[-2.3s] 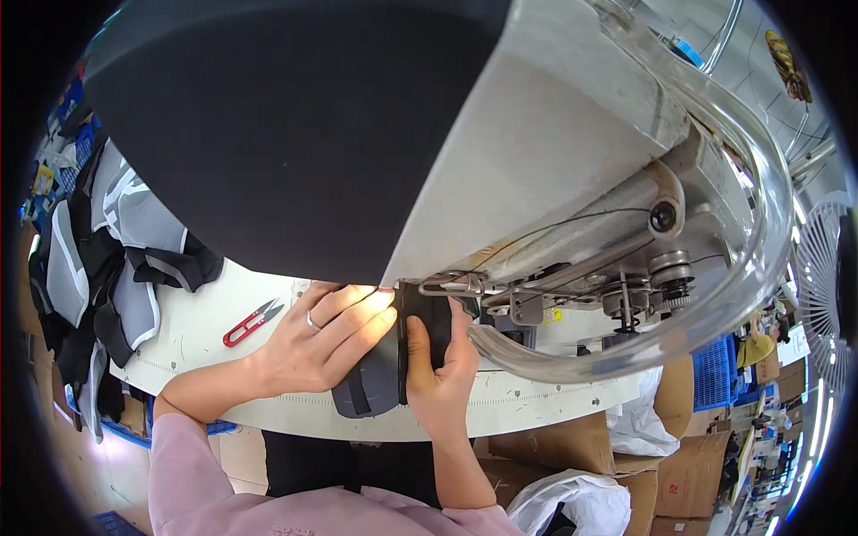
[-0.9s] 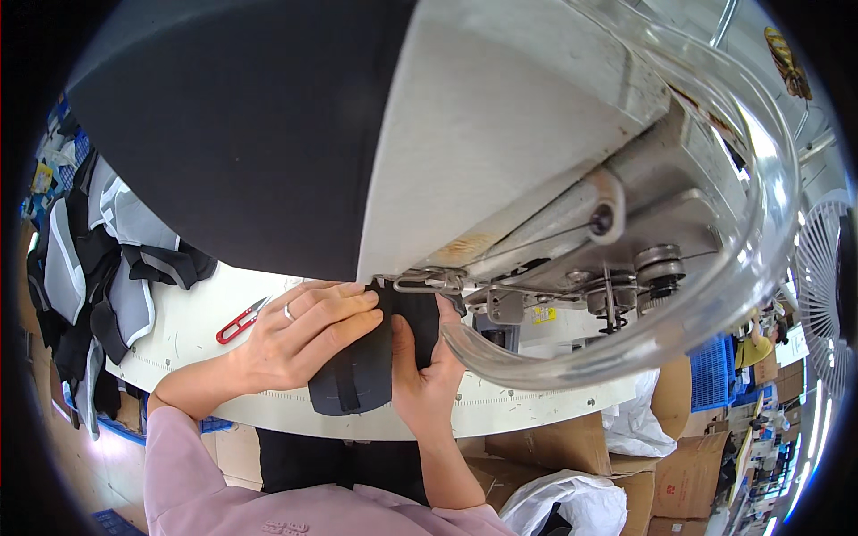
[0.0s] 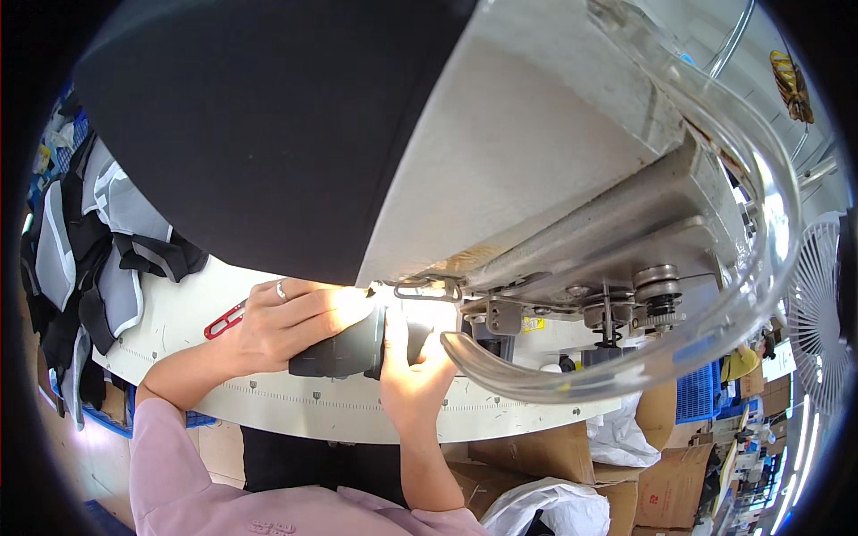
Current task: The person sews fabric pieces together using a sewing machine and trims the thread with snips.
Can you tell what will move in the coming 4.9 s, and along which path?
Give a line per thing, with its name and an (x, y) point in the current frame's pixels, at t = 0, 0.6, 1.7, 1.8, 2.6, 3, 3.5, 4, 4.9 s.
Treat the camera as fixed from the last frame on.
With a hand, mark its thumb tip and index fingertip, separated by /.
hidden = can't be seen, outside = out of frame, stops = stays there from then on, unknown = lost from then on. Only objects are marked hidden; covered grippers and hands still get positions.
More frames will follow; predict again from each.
black fabric shoe upper with gray lining: (359, 343) (365, 333) (385, 310) (382, 308) (377, 298) (370, 289) (331, 257) (242, 360) (346, 374)
left hand: (340, 337)/(359, 309) (325, 328)/(359, 315) (333, 313)/(355, 311) (334, 313)/(355, 312) (333, 300)/(354, 299) (340, 289)/(353, 283) (318, 264)/(331, 222) (212, 357)/(204, 276) (312, 342)/(315, 329)
right hand: (387, 318)/(405, 303) (394, 321)/(388, 330) (405, 328)/(416, 317) (393, 324)/(403, 319) (389, 314)/(392, 309) (396, 304)/(405, 294) (359, 328)/(374, 312) (328, 374)/(328, 365) (413, 328)/(433, 318)

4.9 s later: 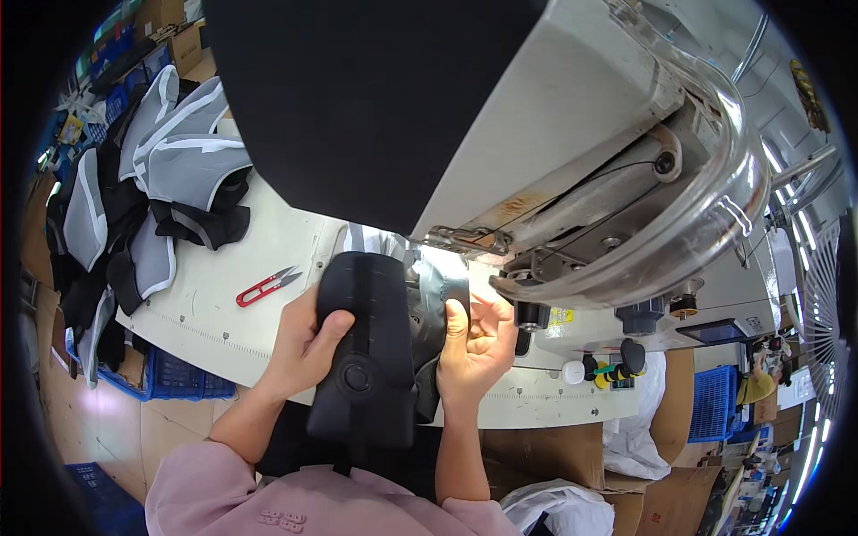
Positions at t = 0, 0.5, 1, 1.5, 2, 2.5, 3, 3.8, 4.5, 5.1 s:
black fabric shoe upper with gray lining: (377, 346) (371, 344) (368, 345) (362, 341) (395, 323) (385, 317) (383, 312) (399, 309) (418, 319) (428, 314)
left hand: (348, 310)/(351, 300) (372, 289)/(368, 292) (373, 282)/(367, 285) (378, 276)/(360, 274) (346, 422)/(386, 395) (384, 405)/(392, 390) (390, 378)/(403, 357) (378, 378)/(398, 348) (358, 330)/(404, 310) (360, 312)/(405, 298)
right hand: (447, 307)/(467, 299) (437, 312)/(436, 307) (436, 318)/(434, 299) (440, 315)/(436, 288) (441, 352)/(428, 325) (448, 344)/(417, 321) (454, 326)/(436, 305) (450, 341)/(414, 320) (439, 319)/(462, 299) (466, 302)/(474, 304)

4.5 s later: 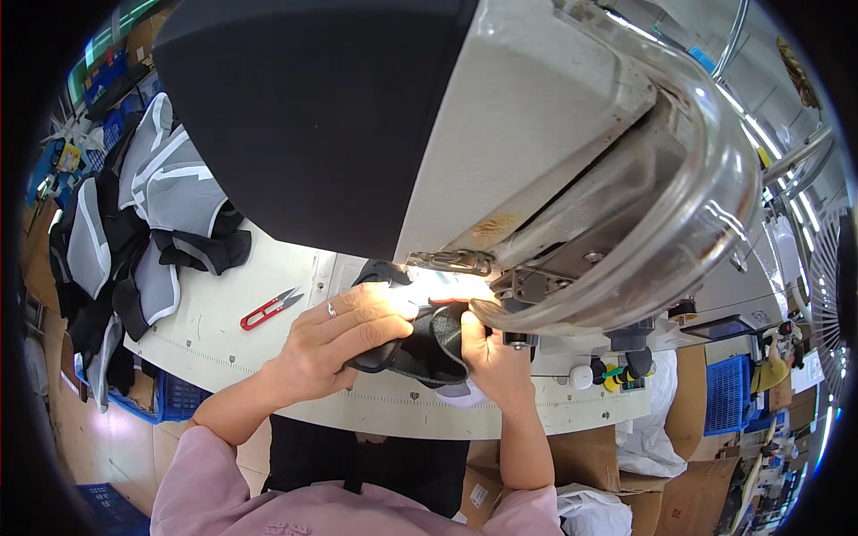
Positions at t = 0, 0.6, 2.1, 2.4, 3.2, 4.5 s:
black fabric shoe upper with gray lining: (418, 335) (429, 330) (350, 365) (321, 299) (364, 292) (396, 306)
left hand: (359, 349)/(402, 328) (361, 331)/(403, 316) (314, 350)/(323, 325) (266, 248)/(290, 222) (367, 330)/(380, 328) (372, 310)/(369, 310)
right hand: (440, 334)/(463, 313) (467, 315)/(476, 316) (370, 370)/(393, 352) (484, 308)/(484, 298) (474, 260)/(473, 256) (473, 267)/(470, 269)

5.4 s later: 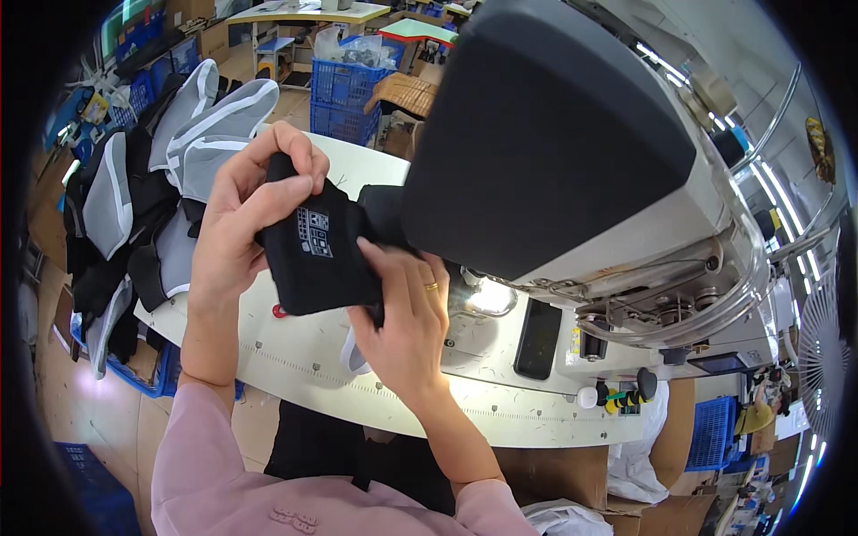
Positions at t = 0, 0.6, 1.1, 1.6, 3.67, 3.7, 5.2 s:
black fabric shoe upper with gray lining: (332, 255) (416, 377) (431, 378) (430, 384) (403, 356) (403, 357) (412, 366)
red thread snips: (280, 311) (280, 311) hidden hidden hidden hidden (297, 302)
left hand: (303, 179)/(314, 159) (415, 320)/(413, 287) (422, 346)/(414, 305) (423, 345)/(417, 312) (434, 241)/(440, 233) (433, 240)/(440, 232) (293, 313)/(297, 295)
right hand: (345, 287)/(362, 261) (422, 364)/(439, 355) (464, 386)/(451, 381) (473, 386)/(439, 371) (449, 320)/(448, 318) (450, 319)/(449, 318) (384, 403)/(385, 398)

